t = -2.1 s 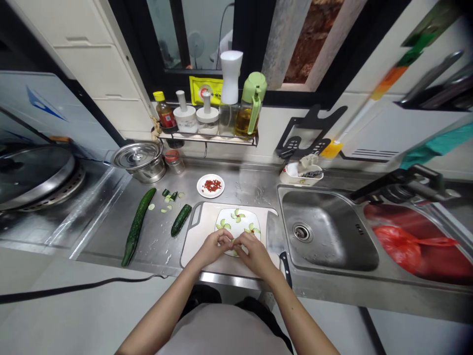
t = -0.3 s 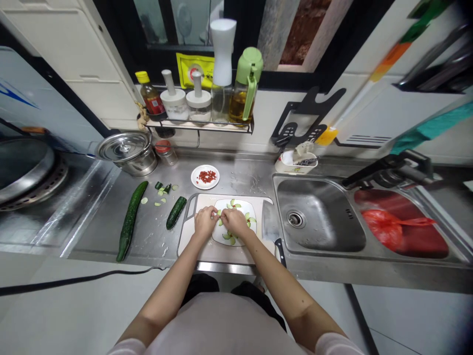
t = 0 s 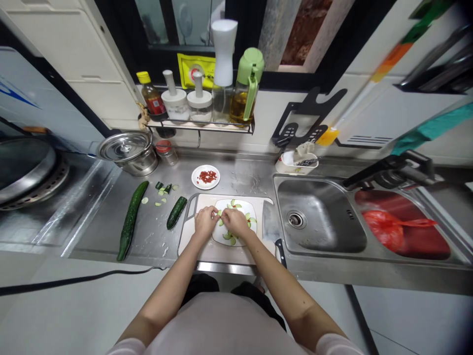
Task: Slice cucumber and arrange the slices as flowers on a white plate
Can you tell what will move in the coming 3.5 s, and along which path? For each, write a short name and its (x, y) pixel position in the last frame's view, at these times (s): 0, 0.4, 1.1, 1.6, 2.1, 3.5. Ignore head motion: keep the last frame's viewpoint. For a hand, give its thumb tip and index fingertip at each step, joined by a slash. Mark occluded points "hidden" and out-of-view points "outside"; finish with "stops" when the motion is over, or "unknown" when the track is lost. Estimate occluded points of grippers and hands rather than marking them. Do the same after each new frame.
left hand: (218, 216)/(217, 213) (218, 216)/(217, 214) (217, 215)/(217, 213) (207, 212)/(206, 211) unknown
right hand: (223, 216)/(224, 218) (223, 215)/(223, 218) (224, 215)/(224, 218) (243, 204)/(241, 207) (259, 235)/(259, 231) (265, 245)/(266, 238)

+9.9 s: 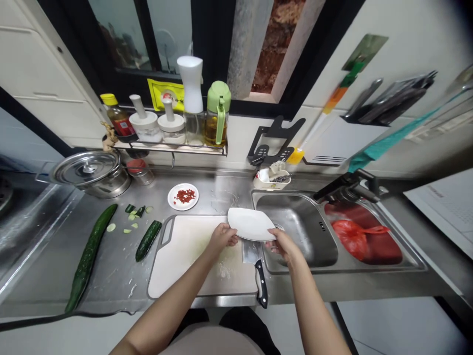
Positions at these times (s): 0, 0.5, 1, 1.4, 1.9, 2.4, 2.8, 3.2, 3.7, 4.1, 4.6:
empty white square plate: (251, 224) (230, 202) (221, 200) stops
short cucumber piece: (149, 240) (149, 240) (149, 240) (149, 240) (149, 240) (149, 240) (149, 240) (149, 240) (151, 235) (148, 235) (158, 236)
left hand: (237, 229)/(231, 229) (217, 208)/(212, 210) (208, 209)/(205, 208) (204, 212)/(205, 209) (204, 211)/(205, 209) (204, 211)/(202, 207) (205, 214)/(205, 211) (205, 214)/(206, 210) (159, 231)/(156, 223) (154, 232)/(149, 222) (162, 237)/(159, 223)
right hand: (266, 230)/(266, 229) (245, 206)/(247, 208) (233, 205)/(238, 207) (232, 210)/(237, 210) (232, 209)/(238, 211) (234, 206)/(241, 208) (234, 210)/(238, 214) (235, 210)/(238, 213) (247, 243)/(253, 242) (250, 257)/(258, 248) (251, 261)/(256, 249)

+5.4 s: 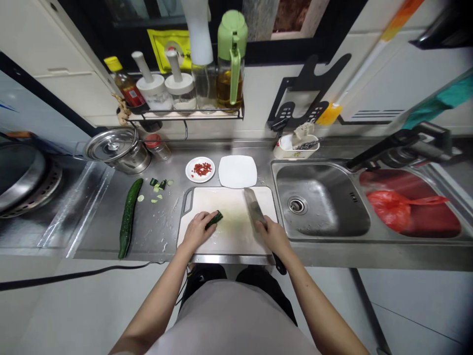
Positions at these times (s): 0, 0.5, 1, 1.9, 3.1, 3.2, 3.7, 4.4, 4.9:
black-handled kitchen knife: (259, 217) (232, 218) (228, 217) (232, 223) (228, 221) (228, 220) (228, 220) (249, 221) (246, 221)
round cucumber slice: hidden hidden hidden hidden hidden hidden hidden (228, 208) (206, 197)
left hand: (214, 224)/(218, 211) (215, 220)/(219, 212) (215, 221)/(220, 213) (216, 221)/(220, 213) (216, 221)/(220, 213) (216, 221)/(220, 213) (216, 222)/(220, 212) (220, 210)/(221, 202) (206, 197)/(206, 196)
right hand: (259, 222)/(260, 225) (238, 226)/(239, 222) (235, 227)/(234, 223) (241, 235)/(238, 234) (233, 229)/(230, 227) (233, 228)/(230, 227) (236, 227)/(235, 225) (254, 223)/(247, 209) (259, 227)/(254, 214)

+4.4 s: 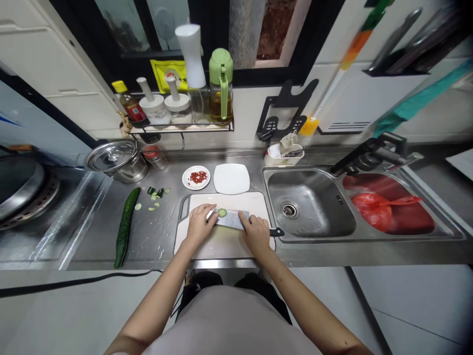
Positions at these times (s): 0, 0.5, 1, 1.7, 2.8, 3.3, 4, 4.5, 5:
black-handled kitchen knife: (241, 222) (241, 223) (244, 220) (239, 214) (223, 221) (221, 221) (225, 228) (223, 227) (222, 226)
round cucumber slice: (222, 212) (202, 203) (196, 198) stops
left hand: (215, 214)/(215, 206) (201, 202)/(201, 202) (192, 199)/(194, 197) (203, 218)/(205, 216) (210, 223)/(213, 217) unknown
right hand: (247, 225)/(240, 213) (252, 230)/(247, 217) (255, 229)/(251, 217) (244, 221)/(241, 222) (229, 228)/(230, 229) (228, 230)/(228, 230) (233, 238)/(232, 236) (232, 236)/(230, 236) (230, 235)/(228, 235)

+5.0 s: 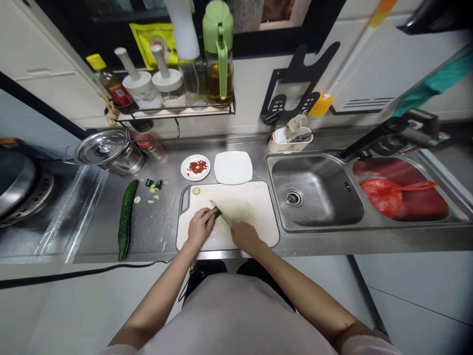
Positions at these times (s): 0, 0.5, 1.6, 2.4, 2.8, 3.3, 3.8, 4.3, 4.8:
black-handled kitchen knife: (225, 218) (223, 217) (234, 214) (240, 221) (243, 221) (246, 216) (246, 212) (231, 210) (224, 213)
round cucumber slice: hidden hidden hidden (221, 213) (203, 200) (201, 191) stops
left hand: (213, 216)/(217, 209) (213, 216)/(217, 210) (205, 215)/(206, 207) (220, 214)/(221, 210) (201, 200)/(201, 200) (196, 192)/(197, 189) (197, 190)/(198, 190) (212, 215)/(215, 210) (213, 215)/(217, 210)
right hand: (233, 227)/(231, 227) (231, 225)/(228, 225) (242, 220)/(240, 213) (246, 224)/(242, 213) (255, 229)/(251, 217) (258, 225)/(255, 214) (255, 220)/(253, 215) (236, 218)/(236, 220) (232, 222)/(231, 221)

